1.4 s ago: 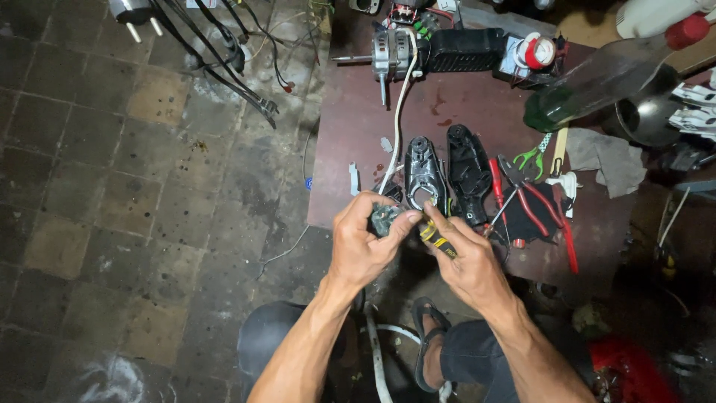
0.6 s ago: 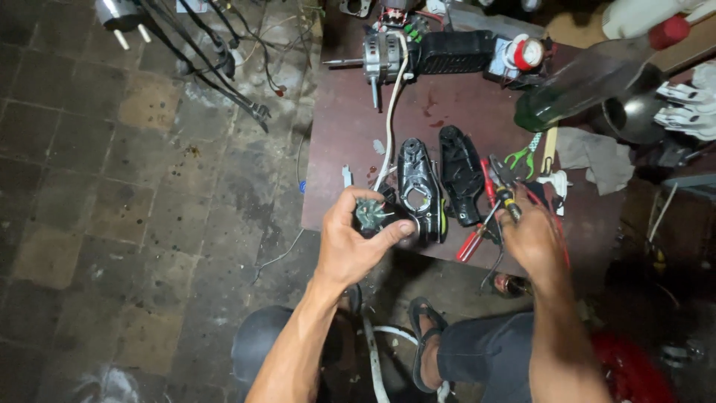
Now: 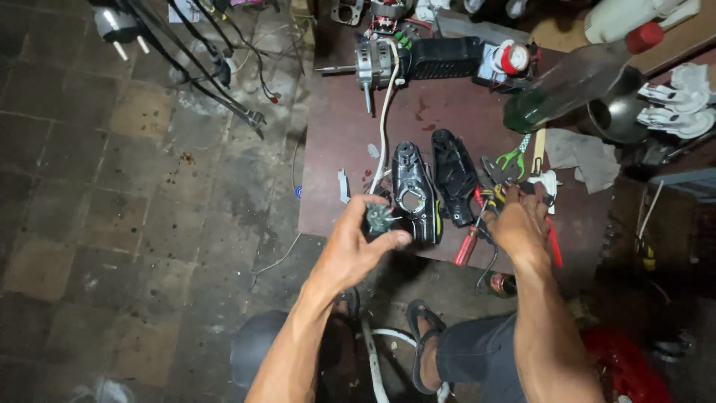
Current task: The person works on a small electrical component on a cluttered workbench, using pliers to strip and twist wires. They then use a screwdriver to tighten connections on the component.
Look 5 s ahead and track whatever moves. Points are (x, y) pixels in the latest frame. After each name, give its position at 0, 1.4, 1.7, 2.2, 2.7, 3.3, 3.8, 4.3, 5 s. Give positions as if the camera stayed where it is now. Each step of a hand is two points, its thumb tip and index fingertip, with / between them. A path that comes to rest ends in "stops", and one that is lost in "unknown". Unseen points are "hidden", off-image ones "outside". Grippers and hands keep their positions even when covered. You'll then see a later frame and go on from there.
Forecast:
small green rotary switch: (378, 218) (396, 233) (373, 215) (279, 194) (342, 210) (369, 221) (381, 236) (374, 227) (384, 233)
yellow and black pliers: (497, 190) (495, 208) stops
left hand: (406, 242)/(386, 209) (414, 257)/(391, 230) (400, 235)/(372, 209) (304, 193)/(279, 183) (370, 216)/(352, 205) (390, 227)/(374, 215) (390, 249)/(383, 229) (400, 264)/(374, 222) (398, 246)/(385, 226)
right hand: (485, 214)/(514, 187) (408, 227)/(419, 232) (405, 214)/(412, 198) (345, 260)/(348, 260) (382, 219)/(381, 213) (409, 217)/(405, 197) (400, 230)/(391, 226) (419, 222)/(411, 221) (400, 229)/(398, 225)

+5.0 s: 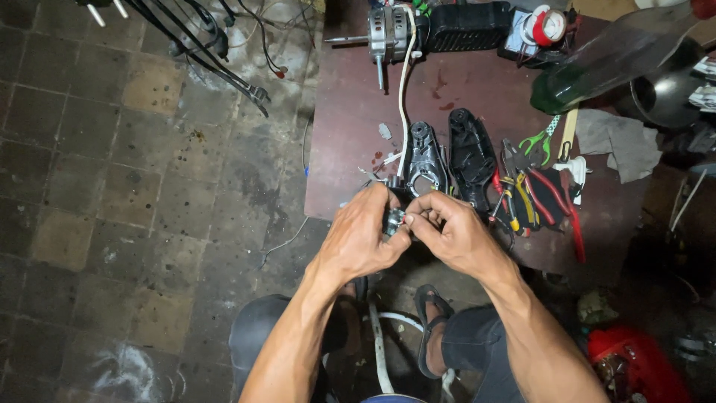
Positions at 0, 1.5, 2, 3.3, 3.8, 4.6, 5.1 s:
small green rotary switch: (393, 221) (389, 214) (388, 216) (388, 220) (381, 211) (380, 218) (374, 210)
left hand: (406, 235)/(394, 213) (396, 224)/(391, 213) (393, 222)/(392, 215) (392, 233)/(385, 219) (390, 225)/(380, 213) (390, 230)/(382, 217) (382, 224)/(374, 212)
right hand: (410, 217)/(408, 213) (419, 209)/(409, 213) (408, 210)/(406, 215) (405, 222)/(400, 225) (404, 211)/(399, 211) (391, 216)/(396, 216) (401, 211)/(400, 199)

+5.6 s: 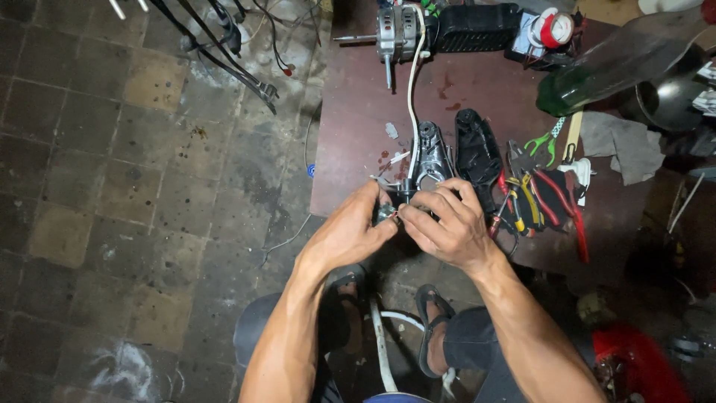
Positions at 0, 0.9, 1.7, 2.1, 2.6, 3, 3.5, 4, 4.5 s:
right hand: (399, 210)/(401, 209) (408, 209)/(403, 205) (405, 212)/(399, 217) (402, 220)/(401, 220) (403, 210)/(397, 218) (397, 212)/(400, 209) (411, 202)/(407, 205) (415, 202)/(405, 210) (417, 204)/(403, 214)

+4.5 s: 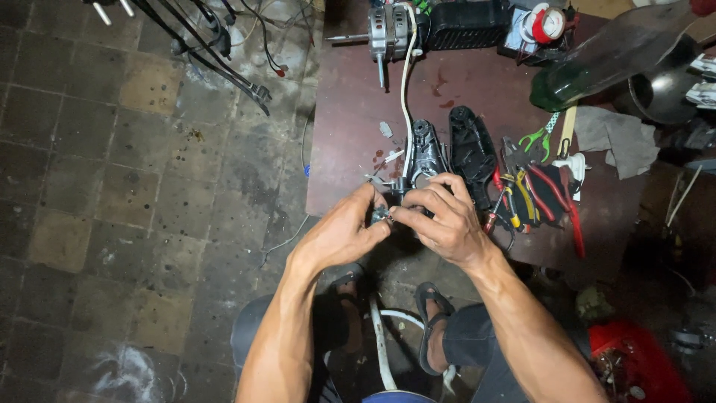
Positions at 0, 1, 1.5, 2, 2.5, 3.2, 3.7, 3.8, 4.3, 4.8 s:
small green rotary switch: (379, 213) (378, 207) (380, 210) (383, 204) (385, 206) (385, 205) (390, 202) (390, 201) (393, 201) (395, 206)
left hand: (390, 225)/(381, 215) (388, 218)/(377, 206) (393, 225)/(380, 209) (396, 216)/(381, 200) (398, 223)/(385, 200) (403, 221)/(386, 196) (409, 219)/(392, 194) (412, 218)/(394, 194) (405, 208)/(409, 191) (402, 211)/(410, 200)
right hand: (409, 203)/(395, 213) (406, 209)/(398, 212) (393, 205)/(395, 207) (399, 203)/(399, 194) (396, 204)/(394, 203) (400, 203)/(409, 202) (404, 197)/(411, 191) (409, 199)/(418, 184) (408, 200)/(423, 173) (409, 209)/(415, 177)

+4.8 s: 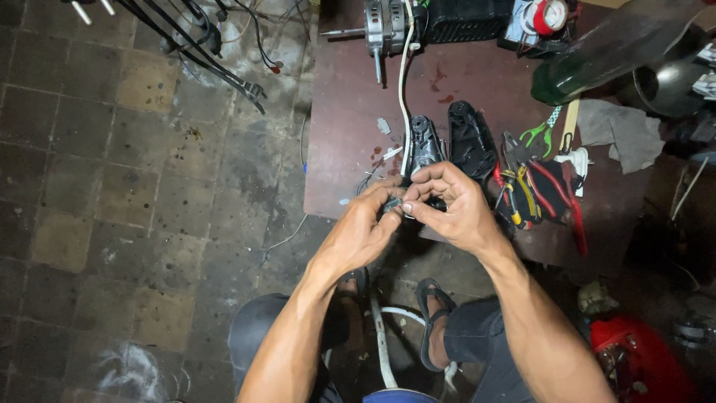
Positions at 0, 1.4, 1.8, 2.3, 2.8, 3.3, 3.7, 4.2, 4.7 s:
small green rotary switch: (392, 206) hidden (395, 224) (395, 222) (394, 223) (397, 223) (394, 222) stops
left hand: (399, 211)/(408, 200) (406, 214)/(404, 225) (405, 192)/(415, 221) (402, 188)/(414, 221) (408, 193)/(401, 228) (403, 196)/(396, 229) (405, 193)/(397, 227) (405, 191)/(395, 227) (401, 185)/(393, 223)
right hand: (406, 208)/(413, 175) (407, 211)/(403, 200) (409, 210)/(406, 192) (410, 211)/(411, 188) (412, 213)/(412, 187) (414, 216)/(410, 189) (412, 215)/(410, 190) (412, 215)/(409, 194) (409, 214)/(408, 188)

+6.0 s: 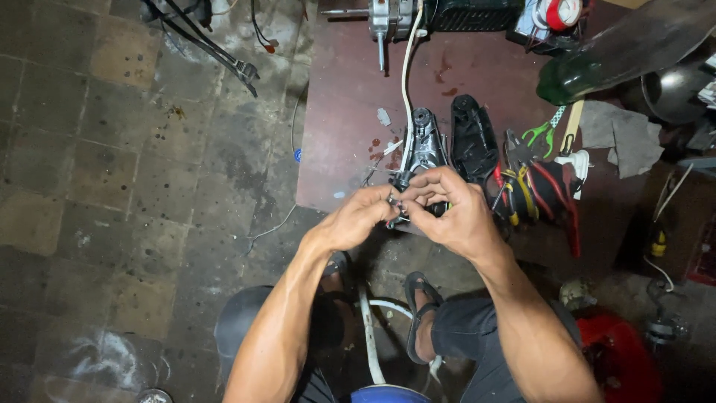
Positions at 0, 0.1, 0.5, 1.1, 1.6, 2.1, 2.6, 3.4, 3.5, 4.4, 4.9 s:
small green rotary switch: (394, 210) (395, 211) (394, 221) (388, 206) (385, 214) (386, 214) (385, 203) (375, 188) (376, 187) (367, 183) (371, 183)
white cable with black collar and thin wires: (407, 103) (407, 104) (406, 103) (409, 100) (409, 101) (411, 100) (416, 94) (418, 92) stops
left hand: (392, 210)/(395, 218) (392, 211)/(394, 220) (397, 219)/(391, 230) (407, 225)/(397, 192) (399, 218)/(391, 202) (398, 224)/(392, 206) (409, 209)/(393, 188) (400, 198)/(378, 175) (399, 198)/(377, 174) (389, 192)/(368, 169) (391, 193)/(371, 170)
right hand: (406, 205)/(411, 183) (406, 206)/(410, 184) (404, 214)/(411, 208) (419, 199)/(437, 182) (399, 218)/(421, 211) (404, 215)/(410, 224) (487, 150)/(488, 150) (558, 131)/(567, 134) (552, 131)/(564, 136) (552, 142)/(580, 133) (554, 139)/(579, 128)

